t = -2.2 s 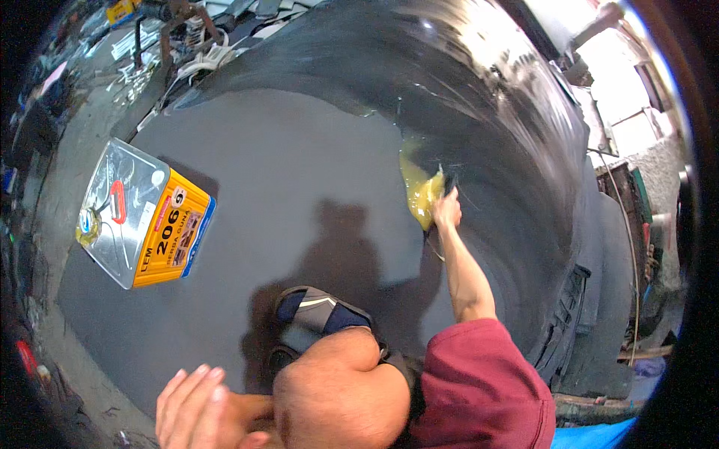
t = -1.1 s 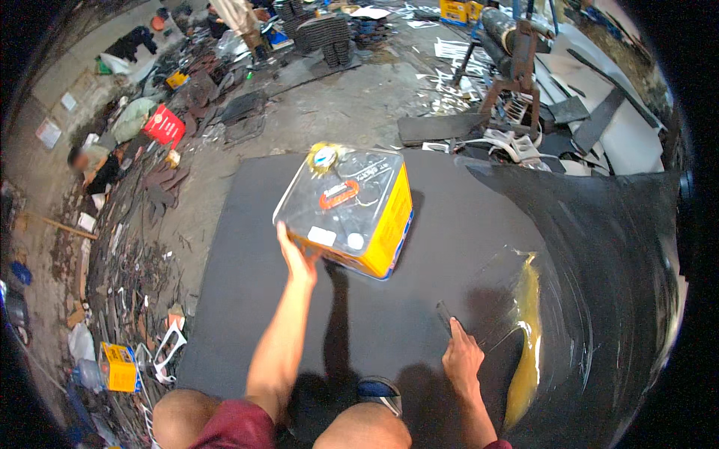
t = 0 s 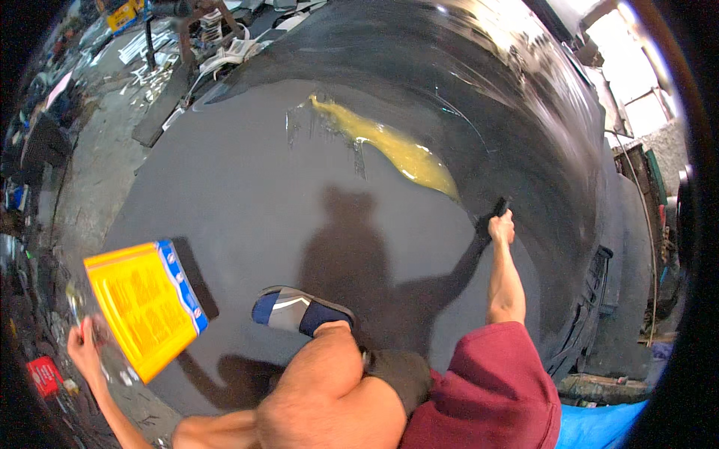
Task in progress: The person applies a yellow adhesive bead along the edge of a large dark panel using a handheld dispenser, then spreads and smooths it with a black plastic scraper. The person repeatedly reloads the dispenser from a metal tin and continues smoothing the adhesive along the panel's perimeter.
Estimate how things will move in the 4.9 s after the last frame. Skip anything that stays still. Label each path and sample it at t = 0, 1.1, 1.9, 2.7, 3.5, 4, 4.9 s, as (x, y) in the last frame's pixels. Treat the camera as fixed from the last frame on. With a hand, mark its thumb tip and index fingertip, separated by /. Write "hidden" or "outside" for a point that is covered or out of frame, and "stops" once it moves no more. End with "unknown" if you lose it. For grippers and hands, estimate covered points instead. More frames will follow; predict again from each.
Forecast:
yellow metal glue tin: (137, 311) (174, 412) (192, 426) (195, 427) (182, 412) (185, 418) (194, 419)
black plastic scraper: (499, 213) (278, 75) (238, 93) (221, 99) (174, 267) (255, 105) (150, 204)
left hand: (84, 320)/(84, 342) (152, 440)/(158, 442) outside outside (154, 433)/(166, 441) (154, 439)/(165, 445) (159, 441)/(169, 446)
right hand: (498, 218)/(508, 210) (278, 80)/(285, 72) (241, 100)/(243, 85) (220, 99)/(218, 91) (188, 253)/(172, 259) (256, 108)/(256, 97) (152, 193)/(148, 202)

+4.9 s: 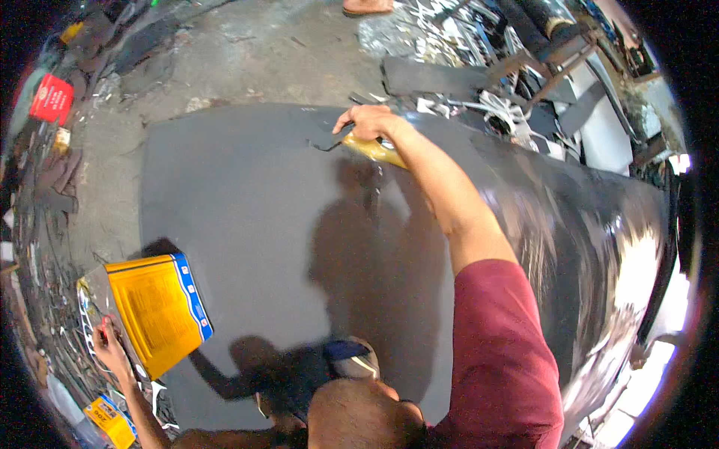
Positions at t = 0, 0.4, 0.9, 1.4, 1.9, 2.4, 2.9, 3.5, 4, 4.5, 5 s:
yellow metal glue tin: (148, 314) (137, 297) (127, 276) (132, 271) (134, 286) stops
black plastic scraper: (337, 136) (474, 238) (474, 363) (402, 357) (480, 337) (417, 183) (346, 140) (231, 145) (261, 129) (336, 166) (337, 140)
left hand: (102, 320)/(108, 331) (94, 308)/(101, 316) (85, 277)/(88, 287) (114, 266)/(114, 268) (147, 316)/(143, 312) (209, 279)/(199, 271) (217, 280)/(205, 273) stops
right hand: (354, 133)/(336, 130) (495, 244)/(476, 236) (477, 378)/(474, 364) (404, 375)/(410, 362) (477, 339)/(488, 336) (413, 191)/(425, 180) (343, 139)/(353, 129) (225, 142)/(235, 130) (257, 130)/(262, 116) (331, 170)/(343, 157) (324, 140)/(342, 130)

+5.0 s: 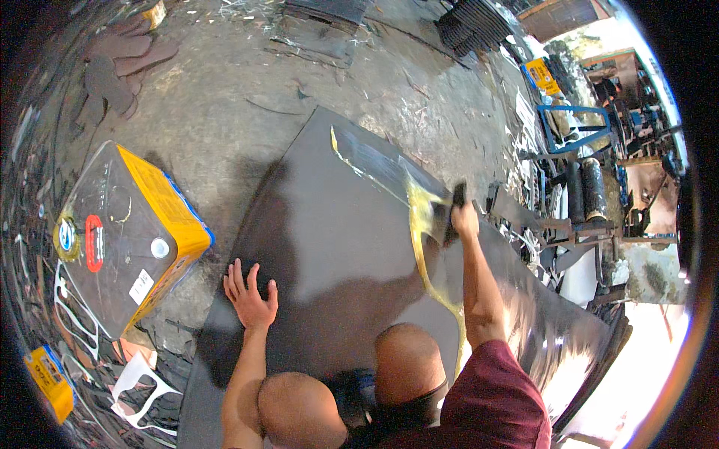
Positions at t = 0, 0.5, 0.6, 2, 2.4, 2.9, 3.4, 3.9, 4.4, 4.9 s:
black plastic scraper: (456, 208) (439, 197) (441, 185) (324, 112) (275, 181) (334, 187) (418, 271) (452, 299) (414, 172) (369, 164)
right hand: (450, 202)/(461, 202) (441, 194)/(446, 188) (434, 183)/(439, 175) (335, 120)/(332, 107) (291, 190)/(286, 176) (344, 195)/(333, 191) (434, 286)/(426, 270) (455, 319)/(461, 298) (422, 193)/(421, 172) (392, 173)/(374, 159)

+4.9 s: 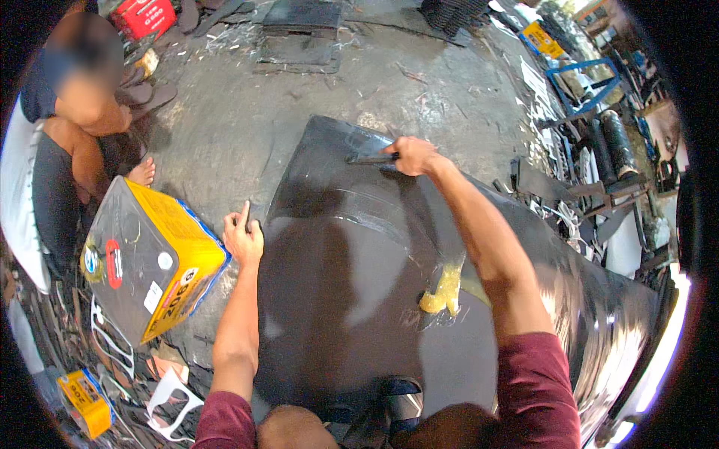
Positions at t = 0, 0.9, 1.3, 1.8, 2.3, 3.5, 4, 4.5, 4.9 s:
black plastic scraper: (375, 158) (518, 311) (445, 263) (484, 295) (497, 403) (500, 443) outside outside outside
left hand: (255, 222)/(248, 204) (288, 364)/(285, 346) (276, 379)/(270, 359) (267, 377)/(260, 356) (269, 373)/(257, 346) (429, 419)/(446, 407) (405, 426)/(419, 413) (409, 422)/(423, 407) (409, 412)/(422, 397)
right hand: (400, 163)/(380, 152) (523, 327)/(528, 304) (462, 268)/(450, 255) (490, 300)/(482, 294) (494, 413)/(491, 405) outside/(504, 446) outside outside outside

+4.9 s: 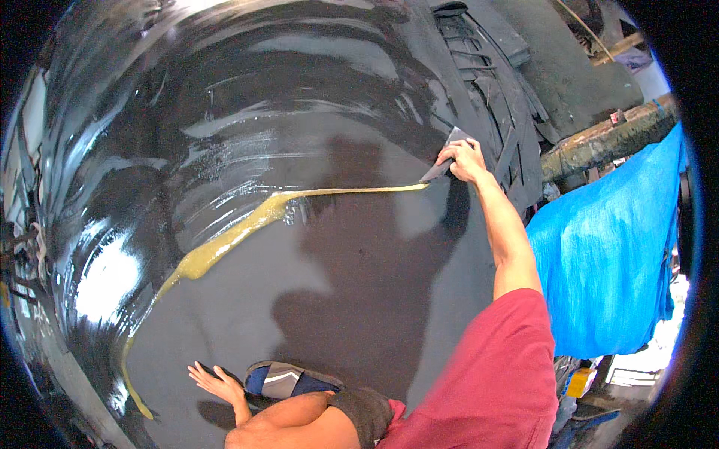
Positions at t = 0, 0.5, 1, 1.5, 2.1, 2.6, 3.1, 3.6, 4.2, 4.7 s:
black plastic scraper: (446, 155) (435, 194) (427, 163) (229, 111) (212, 182) (364, 293) (275, 100) (179, 129) (281, 189) (423, 167)
right hand: (459, 169)/(441, 164) (451, 216)/(447, 199) (420, 157)/(433, 158) (233, 130)/(239, 115) (224, 180)/(218, 193) (390, 306)/(373, 290) (278, 111)/(281, 79) (186, 133)/(178, 119) (305, 180)/(287, 199) (450, 171)/(422, 177)

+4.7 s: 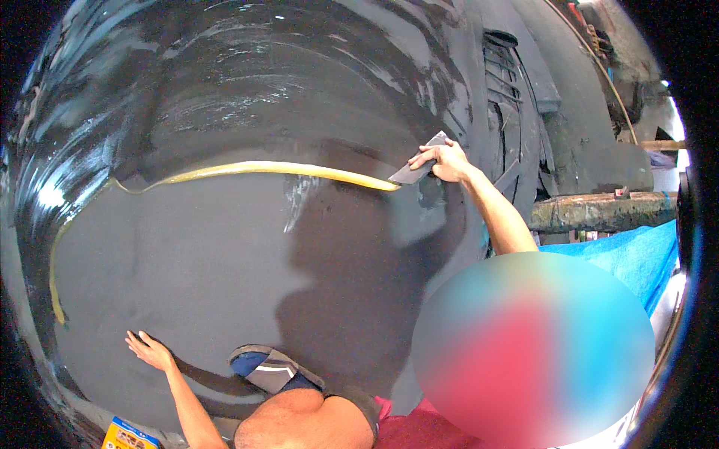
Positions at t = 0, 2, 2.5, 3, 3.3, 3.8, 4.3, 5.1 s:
black plastic scraper: (419, 161) (422, 187) (180, 145) (55, 239) (61, 318) (91, 253) (222, 204) (422, 265)
left hand: (140, 331)/(127, 330) (133, 361)/(124, 367) (129, 380)/(122, 387) (129, 379)/(120, 386) (130, 377)/(122, 384) (128, 375)/(120, 382) stops
right hand: (444, 174)/(415, 170) (420, 188)/(431, 178) (180, 155)/(185, 140) (58, 243)/(56, 229) (65, 316)/(62, 310) (91, 249)/(90, 247) (243, 216)/(224, 221) (442, 275)/(424, 264)

